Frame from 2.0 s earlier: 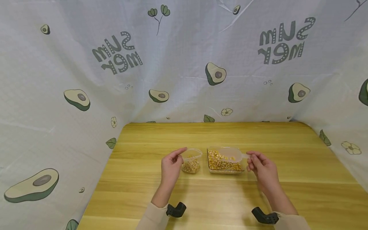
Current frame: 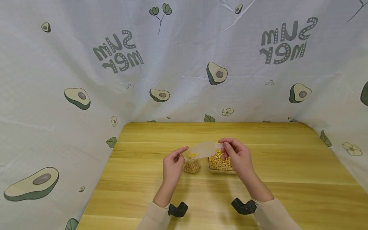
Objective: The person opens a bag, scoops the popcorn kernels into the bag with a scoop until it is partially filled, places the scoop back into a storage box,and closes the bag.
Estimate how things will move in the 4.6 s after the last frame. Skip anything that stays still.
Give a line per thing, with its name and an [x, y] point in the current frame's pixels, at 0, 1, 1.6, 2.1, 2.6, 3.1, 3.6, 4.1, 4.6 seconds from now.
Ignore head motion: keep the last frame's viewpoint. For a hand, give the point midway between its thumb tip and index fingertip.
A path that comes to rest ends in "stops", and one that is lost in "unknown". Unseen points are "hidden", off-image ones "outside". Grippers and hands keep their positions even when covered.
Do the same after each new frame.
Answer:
translucent plastic scoop: [205, 150] [209, 149] [225, 152] [234, 157] [236, 158] [233, 160] stops
right hand: [229, 143] [238, 146] [254, 152] [261, 156] [261, 156] [255, 158] [253, 161] stops

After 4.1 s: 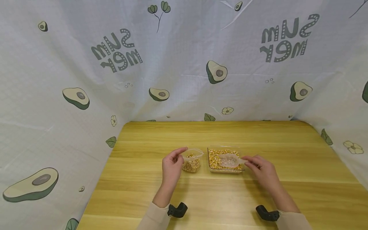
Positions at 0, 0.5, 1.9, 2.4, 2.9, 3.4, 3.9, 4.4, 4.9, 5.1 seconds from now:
translucent plastic scoop: [231, 160] [231, 160] [232, 156] [223, 152] [210, 152] [205, 151] [204, 151] [205, 150] [206, 152] [207, 153]
right hand: [252, 162] [251, 161] [256, 159] [249, 153] [237, 151] [231, 149] [229, 147] [230, 147] [231, 152] [232, 153]

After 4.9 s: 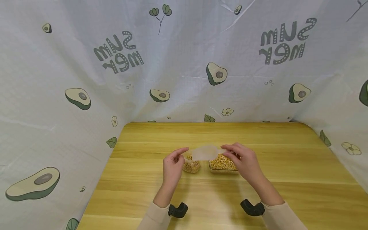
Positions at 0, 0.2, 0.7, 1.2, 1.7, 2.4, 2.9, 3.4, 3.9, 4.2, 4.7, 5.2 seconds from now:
translucent plastic scoop: [206, 153] [207, 153] [222, 152] [235, 158] [240, 160] [233, 161] [230, 162] [228, 162] [229, 161] [231, 162] [233, 159] [232, 156]
right hand: [230, 152] [232, 154] [247, 152] [260, 158] [263, 160] [255, 162] [250, 163] [249, 160] [249, 161] [252, 162] [255, 161] [257, 158]

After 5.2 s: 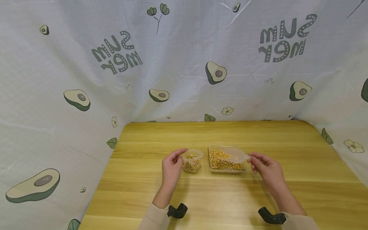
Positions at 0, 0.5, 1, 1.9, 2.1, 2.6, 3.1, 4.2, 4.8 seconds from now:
translucent plastic scoop: [232, 155] [227, 152] [211, 151] [205, 151] [205, 151] [206, 150] [212, 150] [237, 155] [233, 157]
right hand: [257, 157] [251, 152] [237, 151] [228, 147] [227, 146] [230, 147] [237, 148] [259, 154] [254, 156]

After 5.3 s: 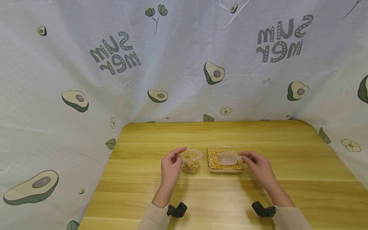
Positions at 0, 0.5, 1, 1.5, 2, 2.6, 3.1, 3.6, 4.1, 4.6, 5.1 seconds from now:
translucent plastic scoop: [228, 158] [227, 158] [227, 158] [228, 155] [226, 153] [213, 150] [207, 150] [206, 150] [207, 150] [213, 150] [222, 148]
right hand: [249, 157] [247, 158] [248, 157] [253, 156] [251, 152] [238, 149] [232, 147] [229, 145] [230, 146] [238, 146] [249, 150]

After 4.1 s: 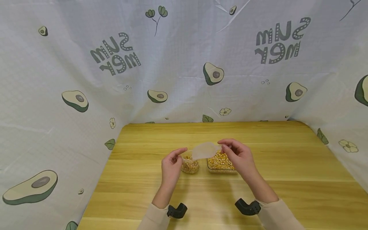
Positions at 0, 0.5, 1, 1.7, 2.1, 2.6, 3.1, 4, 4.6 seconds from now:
translucent plastic scoop: [206, 150] [212, 150] [221, 148] [233, 158] [233, 160] [228, 161] [225, 160] [229, 158] [224, 154]
right hand: [228, 146] [237, 146] [247, 150] [258, 157] [257, 157] [249, 159] [247, 159] [252, 159] [249, 154]

